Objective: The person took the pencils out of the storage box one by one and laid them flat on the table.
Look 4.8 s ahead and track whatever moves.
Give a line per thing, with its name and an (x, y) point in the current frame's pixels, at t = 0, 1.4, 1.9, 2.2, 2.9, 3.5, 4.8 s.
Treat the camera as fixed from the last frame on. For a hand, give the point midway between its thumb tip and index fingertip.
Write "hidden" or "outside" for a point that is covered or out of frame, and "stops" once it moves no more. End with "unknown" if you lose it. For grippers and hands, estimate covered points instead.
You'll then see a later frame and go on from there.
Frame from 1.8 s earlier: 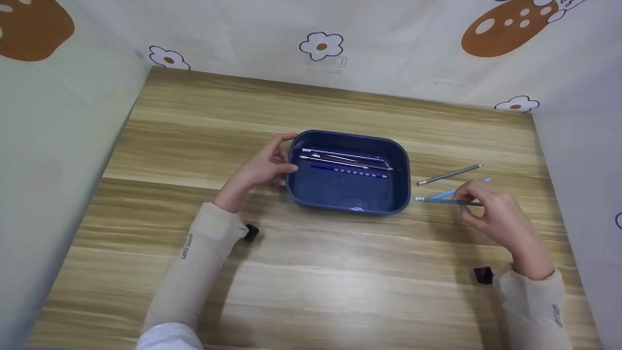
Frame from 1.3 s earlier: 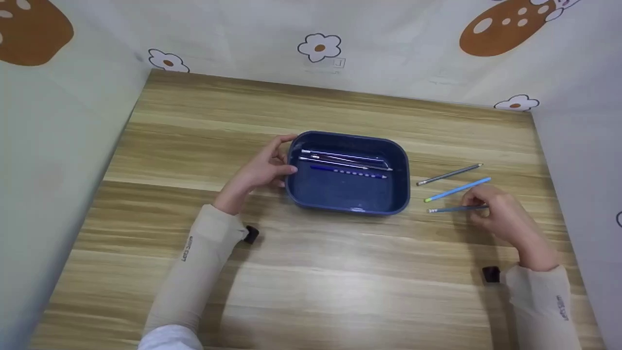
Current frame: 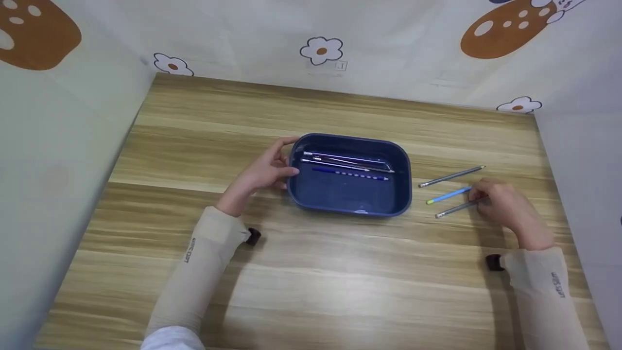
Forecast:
right hand: (474, 205) (460, 199) (451, 197) (447, 195) (436, 192) (427, 191) (410, 184)

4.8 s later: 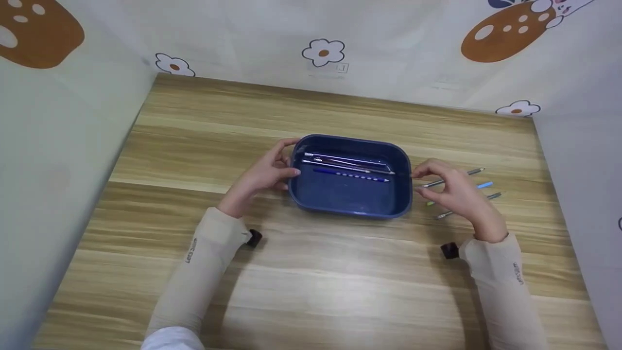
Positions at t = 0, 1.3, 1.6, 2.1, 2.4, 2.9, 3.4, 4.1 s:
right hand: (410, 186) (377, 183) (366, 181) (353, 178) stops

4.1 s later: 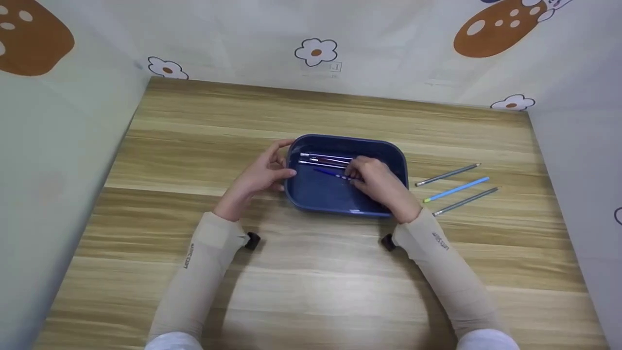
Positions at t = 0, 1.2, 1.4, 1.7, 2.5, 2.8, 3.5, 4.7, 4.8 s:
purple patterned pencil with red end: (349, 179) (351, 178) (348, 177) (348, 176) (353, 178) (359, 182) (377, 187) (445, 203) (448, 205)
right hand: (345, 180) (346, 180) (345, 180) (345, 179) (352, 182) (356, 185) (376, 193) (441, 206) (445, 208)

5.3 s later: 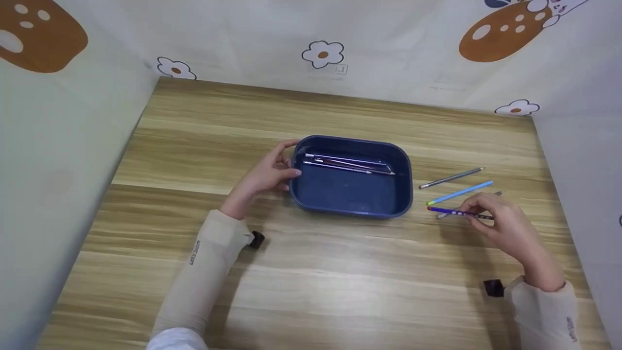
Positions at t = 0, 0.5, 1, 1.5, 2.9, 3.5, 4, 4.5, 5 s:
purple patterned pencil with red end: (465, 214) (473, 218) (478, 224) (474, 222) (475, 218) stops
right hand: (460, 217) (472, 221) (475, 227) (475, 224) (474, 218) (471, 210) (470, 207) (461, 200) (446, 194)

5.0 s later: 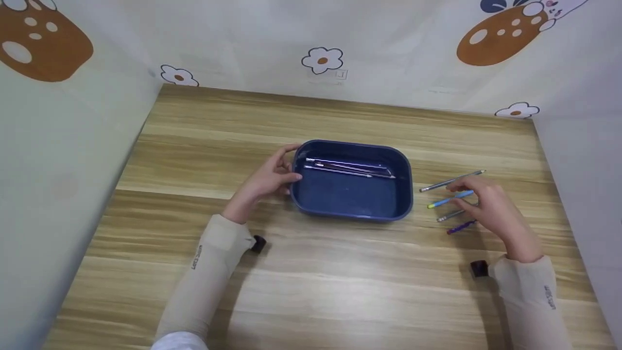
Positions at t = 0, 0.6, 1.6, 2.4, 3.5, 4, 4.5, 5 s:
dark pencil with silver end: (338, 171) (338, 171) (338, 171) (338, 171) (338, 171) (343, 182) (343, 186) (345, 187)
right hand: (447, 197) (423, 192) (382, 181) (356, 176) (335, 179) (340, 185) (341, 188) (343, 191)

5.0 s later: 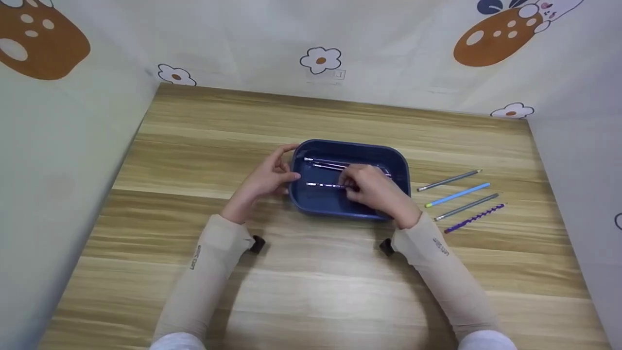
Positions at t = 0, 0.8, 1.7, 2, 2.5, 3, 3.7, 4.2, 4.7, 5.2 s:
dark pencil with silver end: (343, 187) (354, 185) (408, 185) (429, 194) (465, 210) (484, 222) stops
right hand: (341, 190) (355, 189) (408, 188) (428, 197) (463, 214) (477, 227) (485, 232) stops

